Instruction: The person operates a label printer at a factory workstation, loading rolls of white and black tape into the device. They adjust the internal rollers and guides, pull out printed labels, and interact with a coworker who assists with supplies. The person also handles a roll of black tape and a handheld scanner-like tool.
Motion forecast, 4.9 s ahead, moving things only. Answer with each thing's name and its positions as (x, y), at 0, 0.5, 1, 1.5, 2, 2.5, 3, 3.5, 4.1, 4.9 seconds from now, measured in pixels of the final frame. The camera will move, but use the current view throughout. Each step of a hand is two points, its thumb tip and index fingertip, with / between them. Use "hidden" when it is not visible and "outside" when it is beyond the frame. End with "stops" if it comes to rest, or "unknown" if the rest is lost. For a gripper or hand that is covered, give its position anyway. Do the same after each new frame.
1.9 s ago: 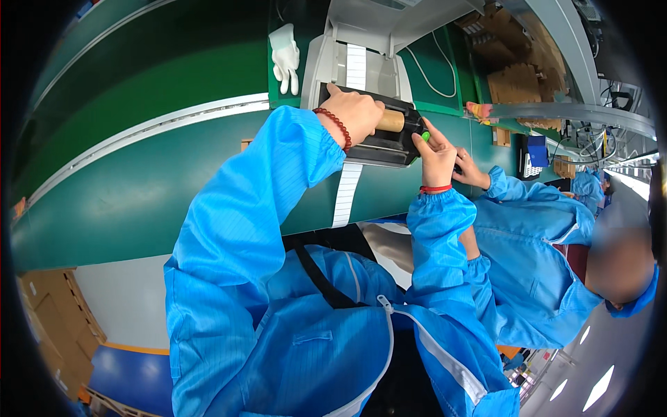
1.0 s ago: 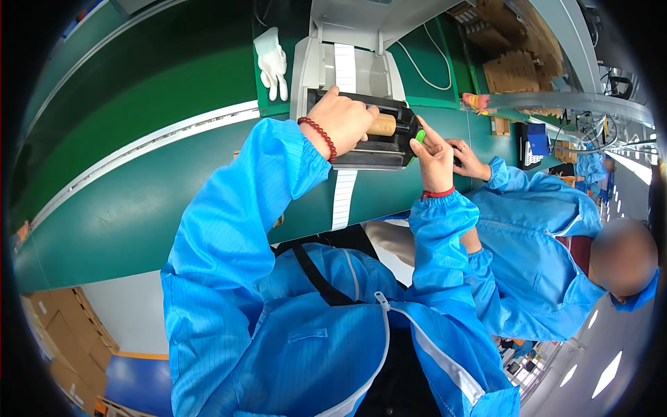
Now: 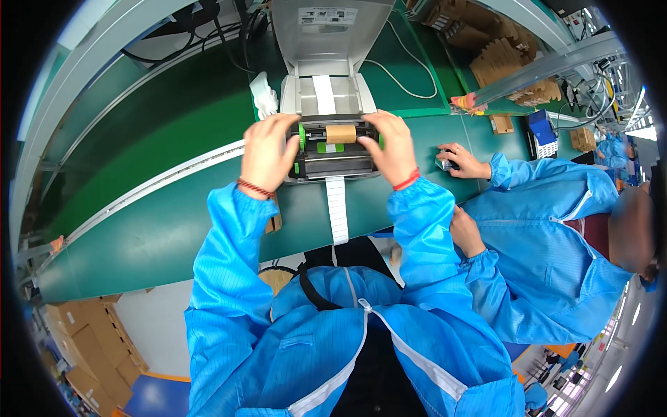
black plastic ribbon spindle: hidden (394, 154) (394, 154) (391, 154) (394, 199) (368, 216) (349, 213) hidden hidden (270, 257)
black and green print head assembly: (336, 154) (330, 155) (330, 133) (331, 142) stops
left hand: (296, 139)/(296, 119) (332, 203)/(327, 187) (320, 133)/(322, 137) (323, 194)/(328, 193) (335, 206)/(328, 198) (325, 219)/(315, 196) (346, 209)/(343, 200) (349, 260)/(347, 264) (315, 284)/(319, 281) (279, 267)/(294, 255)
right hand: (361, 140)/(365, 119) (375, 222)/(375, 212) (380, 212)/(378, 204) (401, 152)/(394, 143) (390, 210)/(397, 200) (363, 234)/(356, 233) (361, 219)/(356, 220) (387, 195)/(390, 190) (403, 195)/(407, 191) (410, 209)/(415, 206)

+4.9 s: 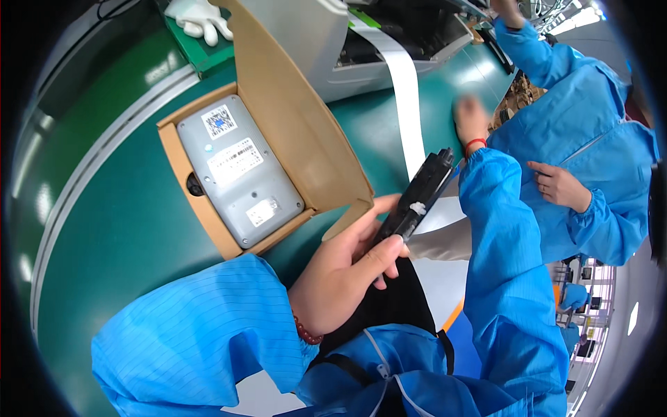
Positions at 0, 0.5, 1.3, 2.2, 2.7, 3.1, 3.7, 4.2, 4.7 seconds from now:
black plastic ribbon spindle: (416, 200) (408, 95) (451, 170) (419, 171) (421, 174) (423, 177) (399, 172) (397, 174) (401, 181)
left hand: (401, 241)/(399, 203) (402, 166)/(388, 128) (414, 174)/(406, 173) (387, 147)/(387, 165) (384, 148)/(382, 157) (393, 187)/(392, 173) (384, 180)/(380, 162) (384, 183)/(381, 161) (378, 196)/(378, 172)
right hand: (459, 102)/(459, 98) (461, 69)/(461, 69) (464, 83)/(466, 71) (536, 16)/(542, 12) (387, 198)/(385, 163) (402, 180)/(416, 165) (378, 169)/(389, 159) stops

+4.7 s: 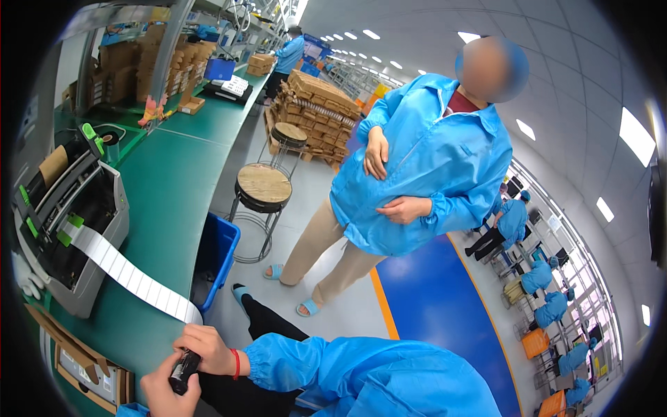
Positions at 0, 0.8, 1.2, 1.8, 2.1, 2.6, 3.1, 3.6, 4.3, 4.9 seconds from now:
black plastic ribbon spindle: (185, 369) (184, 360) (188, 360) (193, 358) (183, 353) (199, 370) (207, 370) (210, 377) (241, 388) (247, 403)
left hand: (193, 378)/(179, 363) (192, 366)/(175, 365) (189, 372)/(171, 369) (195, 367)/(178, 362) (189, 365)/(172, 354) (192, 371)/(179, 374) (197, 368)/(186, 371) (205, 373)/(189, 377) (234, 394)/(216, 390) (239, 410)/(221, 414)
right hand: (182, 354)/(181, 346) (210, 361)/(178, 337) (32, 143)/(47, 144) (62, 139)/(60, 121) (188, 341)/(170, 329) (124, 247)/(129, 242) (49, 141)/(61, 129) (127, 293)/(126, 283) (260, 400)/(244, 389) (271, 414)/(256, 408)

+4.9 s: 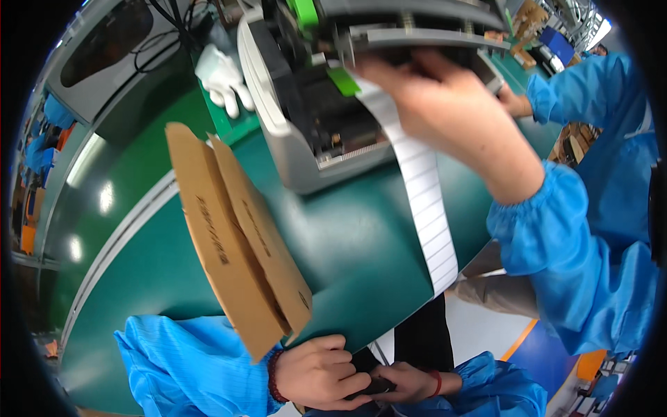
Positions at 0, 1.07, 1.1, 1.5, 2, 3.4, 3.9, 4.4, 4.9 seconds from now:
black plastic ribbon spindle: (373, 385) (393, 312) (402, 297) (403, 88) (394, 74) (367, 379) (346, 373) (324, 365) (339, 370)
left hand: (366, 395)/(348, 383) (348, 352)/(356, 299) (343, 343)/(350, 282) (352, 328)/(367, 292) outside (365, 359)/(377, 379) (331, 353)/(361, 354) (316, 390)/(336, 398) (340, 363)/(365, 363)
right hand: (370, 400)/(367, 382) (433, 307)/(430, 273) (447, 286)/(436, 258) (454, 77)/(441, 74) (410, 58)/(407, 47) (372, 390)/(385, 355) (337, 351)/(333, 345) (330, 350)/(338, 334) (511, 309)/(509, 303)

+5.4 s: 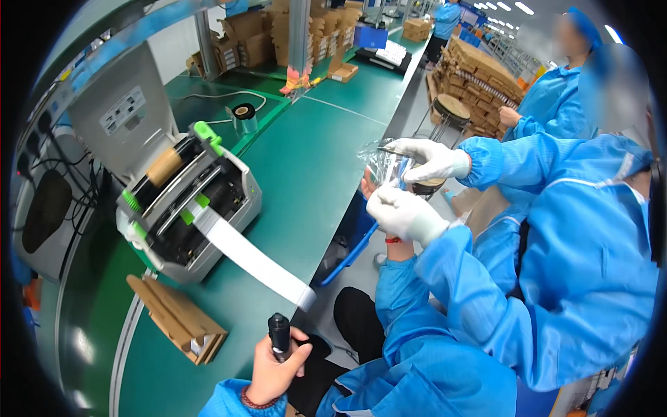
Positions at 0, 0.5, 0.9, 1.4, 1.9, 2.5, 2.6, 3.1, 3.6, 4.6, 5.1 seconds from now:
black plastic ribbon spindle: (279, 338) (335, 121) (331, 128) (303, 133) (285, 147) (251, 166) (241, 169) (243, 177) (230, 174) (202, 192) (152, 193)
black ribbon roll with silver leader: (388, 170) (367, 161) (370, 157) (357, 144) (332, 131) (294, 137) (304, 178) (290, 137) (293, 143) (253, 157) (206, 165)
clear plastic wrapper: (379, 160) (372, 125) (375, 102) (333, 62) (283, 14) (305, 87) (233, 125) stops
left hand: (310, 347)/(302, 339) (357, 127)/(343, 121) (360, 136)/(348, 123) (334, 131)/(330, 123) (303, 129)/(310, 136) (267, 146)/(275, 152) (270, 146)/(265, 152) (291, 159)/(271, 158) (274, 149)/(260, 151) (221, 163)/(220, 170) (191, 155)/(168, 170)
right hand: (384, 187)/(381, 176) (389, 167)/(352, 165) (371, 178)/(356, 172) (382, 175)/(380, 181) (358, 113)/(372, 123) (340, 141)/(352, 146) (318, 164)/(327, 155) (302, 151)/(287, 119) (329, 134)/(316, 117) (334, 110)/(328, 107) (358, 117)/(345, 110)

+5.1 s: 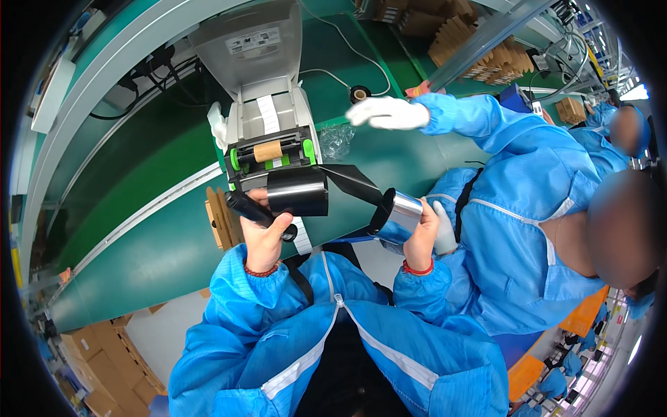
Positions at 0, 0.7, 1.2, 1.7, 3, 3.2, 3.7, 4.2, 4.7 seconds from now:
black plastic ribbon spindle: (260, 215) (248, 251) (252, 249) (252, 242) (306, 238) (288, 234) (271, 223) (258, 234) (237, 244)
black spindle with cardboard core: (267, 151) (267, 151) (267, 151) (267, 151) (277, 155) (279, 155) (275, 156) (366, 104) (367, 166)
black ribbon roll with silver leader: (297, 192) (297, 220) (298, 216) (305, 213) (302, 220) (281, 215) (278, 211) (271, 221) (262, 235)
left hand: (289, 214)/(273, 194) (295, 260)/(271, 230) (299, 254)/(276, 227) (305, 250)/(279, 222) (294, 241)/(300, 227) (276, 239)/(280, 222) (280, 233)/(273, 213) (271, 244)/(260, 223) (259, 255)/(245, 237)
right hand: (407, 210)/(404, 200) (405, 201)/(378, 189) (419, 193)/(382, 181) (416, 189)/(386, 178) (287, 166)/(276, 144) (308, 159)/(293, 136) (307, 155)/(283, 130) (392, 118)/(387, 97) (372, 180)/(383, 172)

